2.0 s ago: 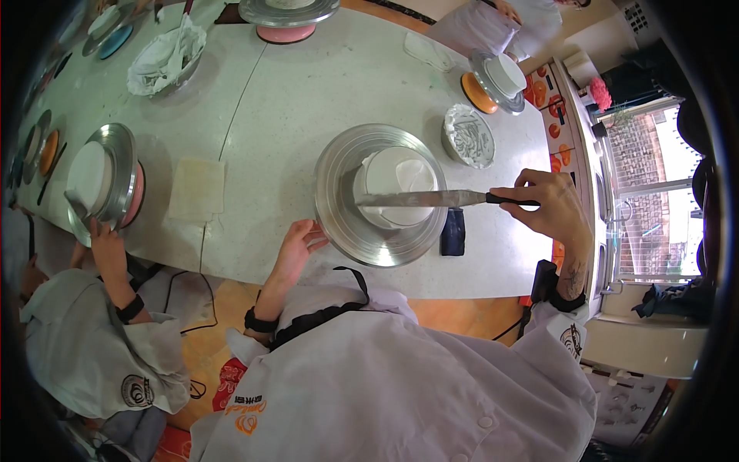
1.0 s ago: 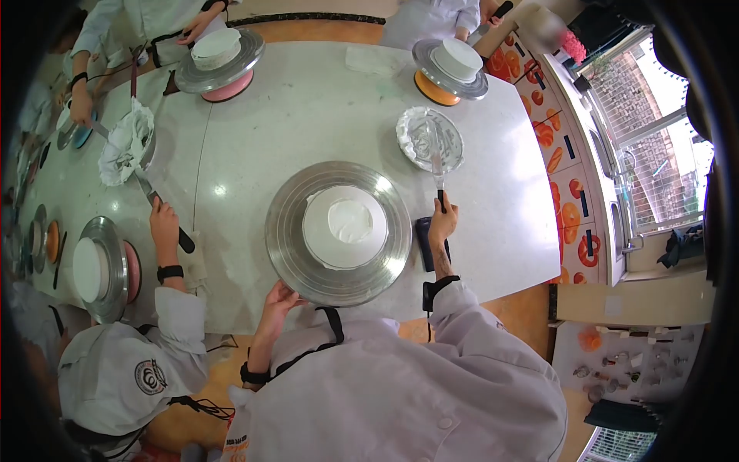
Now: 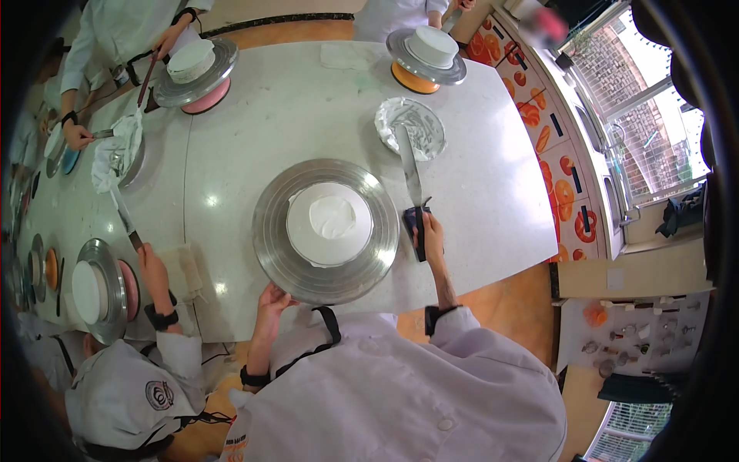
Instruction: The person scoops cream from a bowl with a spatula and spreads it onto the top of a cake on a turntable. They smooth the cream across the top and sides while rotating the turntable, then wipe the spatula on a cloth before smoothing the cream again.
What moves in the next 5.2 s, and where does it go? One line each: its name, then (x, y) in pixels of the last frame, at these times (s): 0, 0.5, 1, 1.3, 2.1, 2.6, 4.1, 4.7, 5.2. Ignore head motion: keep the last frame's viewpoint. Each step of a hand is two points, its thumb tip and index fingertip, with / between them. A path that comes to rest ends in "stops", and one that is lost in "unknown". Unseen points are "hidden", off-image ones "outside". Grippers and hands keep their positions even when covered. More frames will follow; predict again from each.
metal spatula with black handle: (413, 189) (410, 187) (433, 154) (289, 168) (253, 231) (248, 249) (260, 279) (276, 287) (348, 258)
left hand: (290, 292)/(286, 275) (291, 293)/(289, 278) (318, 312)/(319, 293) (285, 290)/(283, 279) (301, 303)/(303, 292) (290, 294)/(293, 285) (294, 290)/(296, 281) (286, 290)/(285, 287) (290, 290)/(291, 278)
right hand: (426, 213)/(416, 217) (418, 207)/(408, 213) (452, 191)/(452, 188) (321, 172)/(313, 159) (256, 214)/(258, 203) (266, 235)/(261, 235) (300, 274)/(290, 278) (324, 285)/(304, 283) (419, 243)/(402, 224)

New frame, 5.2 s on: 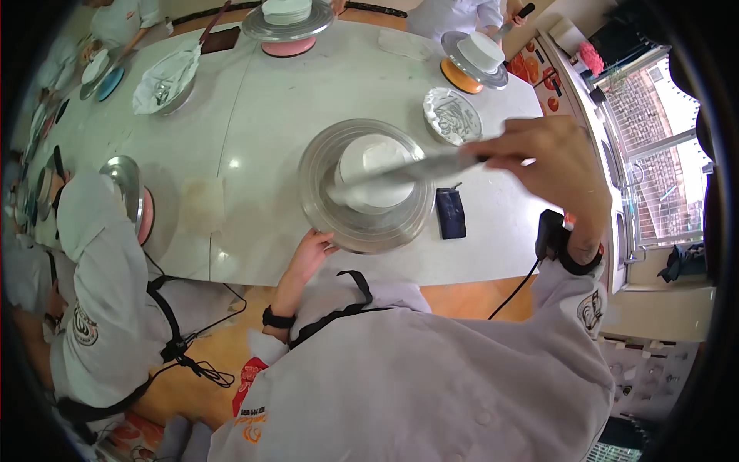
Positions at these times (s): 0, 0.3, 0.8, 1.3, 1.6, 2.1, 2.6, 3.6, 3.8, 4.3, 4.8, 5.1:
metal spatula with black handle: (436, 167) (501, 119) (466, 154) (462, 180) (459, 211) (453, 209) (475, 229) (443, 211) (443, 182) (444, 218) (445, 221) (443, 224)
left hand: (329, 232)/(330, 223) (327, 231)/(326, 219) (299, 212)/(309, 207) (300, 207)/(308, 201) (298, 215)/(308, 210) (375, 267)/(378, 270) (468, 233)/(466, 228) (433, 225)/(428, 221) (461, 230)/(454, 225) (455, 230)/(443, 234) stops
right hand: (496, 162)/(486, 143) (508, 145)/(508, 132) (462, 181)/(469, 168) (457, 211)/(464, 197) (456, 243)/(470, 229) (447, 238)/(455, 233) (480, 262)/(483, 255) (443, 246)/(449, 235) (440, 245)/(448, 234) (445, 243)/(456, 238) (446, 245)/(454, 243) (444, 249)/(452, 248)

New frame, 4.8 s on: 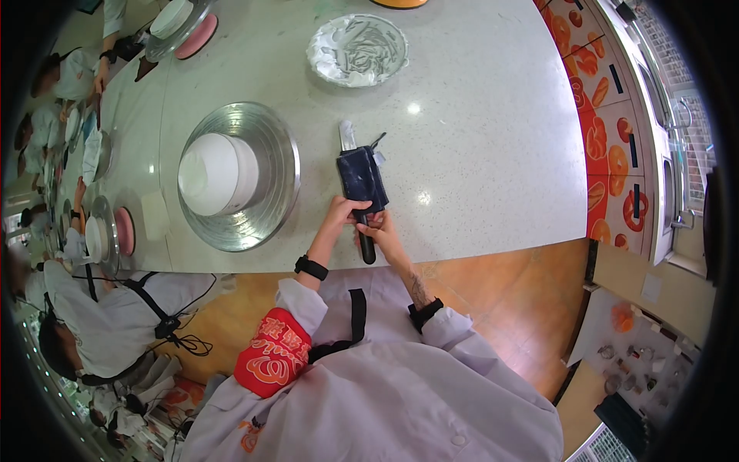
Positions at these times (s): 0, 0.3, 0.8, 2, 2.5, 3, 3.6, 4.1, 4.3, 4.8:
metal spatula with black handle: (359, 192) (359, 195) (361, 202) (387, 261) (432, 285) (365, 194) (363, 201) (357, 196) (352, 188) (363, 182)
left hand: (368, 203)/(366, 207) (369, 202)/(367, 204) (373, 204)/(370, 207) (375, 206)/(372, 206) (373, 205)/(361, 227) (369, 213)/(359, 239) (371, 245)/(369, 224) (367, 258)/(370, 242) (364, 260)/(369, 251) (292, 262)/(297, 254)
right hand: (360, 224)/(376, 218) (361, 228)/(375, 224) (366, 235)/(382, 231) (399, 302)/(414, 298) (446, 325)/(455, 316) (378, 225)/(380, 219) (392, 234)/(391, 212) (381, 229)/(389, 200) (378, 220)/(388, 195) (384, 205)/(391, 182)

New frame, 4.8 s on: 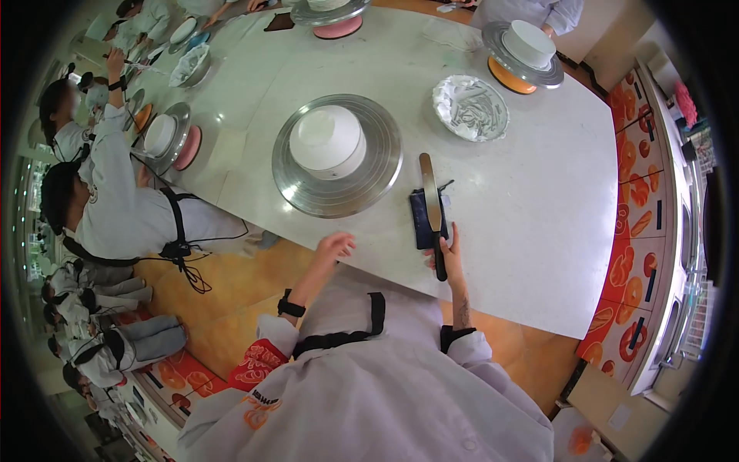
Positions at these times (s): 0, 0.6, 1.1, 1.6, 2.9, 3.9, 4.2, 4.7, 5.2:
metal spatula with black handle: (433, 213) (476, 192) (519, 147) (507, 116) (512, 130) (497, 155) (485, 162) (432, 151) (370, 150)
left hand: (347, 248)/(353, 244) (277, 184)/(281, 187) (271, 163)/(274, 167) (270, 170)/(274, 173) (435, 148)/(447, 153) (435, 135)/(447, 131) (438, 137)/(447, 134) (431, 252)/(427, 256) (328, 232)/(331, 238)
right hand: (443, 238)/(454, 224) (468, 224)/(477, 211) (531, 153)/(529, 148) (522, 107)/(528, 111) (525, 118)/(529, 121) (509, 159)/(509, 165) (498, 174)/(492, 176) (442, 199)/(446, 174) (415, 187)/(396, 162)

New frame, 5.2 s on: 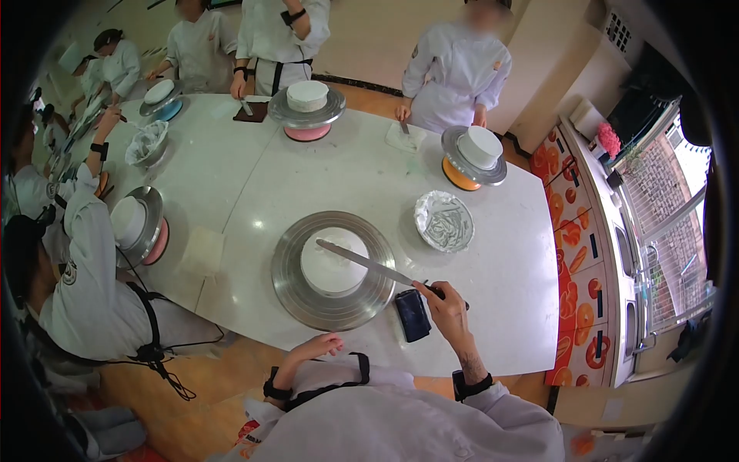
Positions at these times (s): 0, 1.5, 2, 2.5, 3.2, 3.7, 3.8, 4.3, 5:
metal spatula with black handle: (393, 275) (400, 281) (402, 285) (397, 280) (391, 275) (401, 259) (403, 262) (396, 268) (382, 268)
left hand: (341, 342)/(341, 346) (275, 297)/(281, 297) (273, 293)/(281, 295) (270, 287)/(277, 290) (270, 288)/(276, 292) (271, 290)/(277, 292) (271, 289)/(276, 290) stops
right hand: (431, 300)/(419, 285) (441, 315)/(432, 299) (437, 314)/(428, 298) (429, 307)/(421, 293) (422, 307)/(417, 292) (405, 307)/(410, 287) (405, 309)/(409, 287) (401, 315)/(400, 296) (390, 312)/(394, 294)

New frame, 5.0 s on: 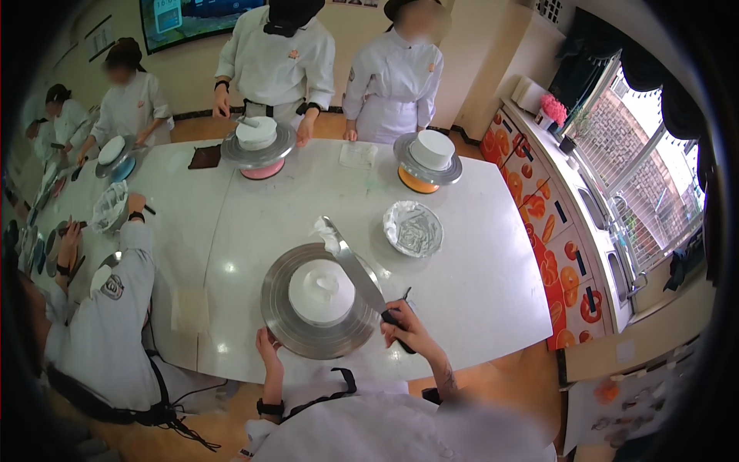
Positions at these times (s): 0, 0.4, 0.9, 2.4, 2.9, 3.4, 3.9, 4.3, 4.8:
metal spatula with black handle: (368, 288) (379, 295) (382, 299) (372, 312) (381, 300) (371, 306) (368, 309) (373, 311) (379, 315)
left hand: (262, 328)/(269, 328) (266, 327)/(271, 329) (266, 328)/(272, 330) (265, 326)/(271, 328) (266, 327)/(272, 330) (277, 331)/(286, 330) (297, 357)/(304, 357) (261, 325)/(275, 320) (254, 299)/(267, 296)
right hand: (386, 326)/(385, 309) (415, 318)/(413, 310) (412, 314)/(403, 302) (408, 322)/(397, 313) (414, 323)/(410, 312) (406, 329)/(401, 319) (404, 331)/(400, 320) (410, 334)/(404, 324) (410, 334)/(404, 324)

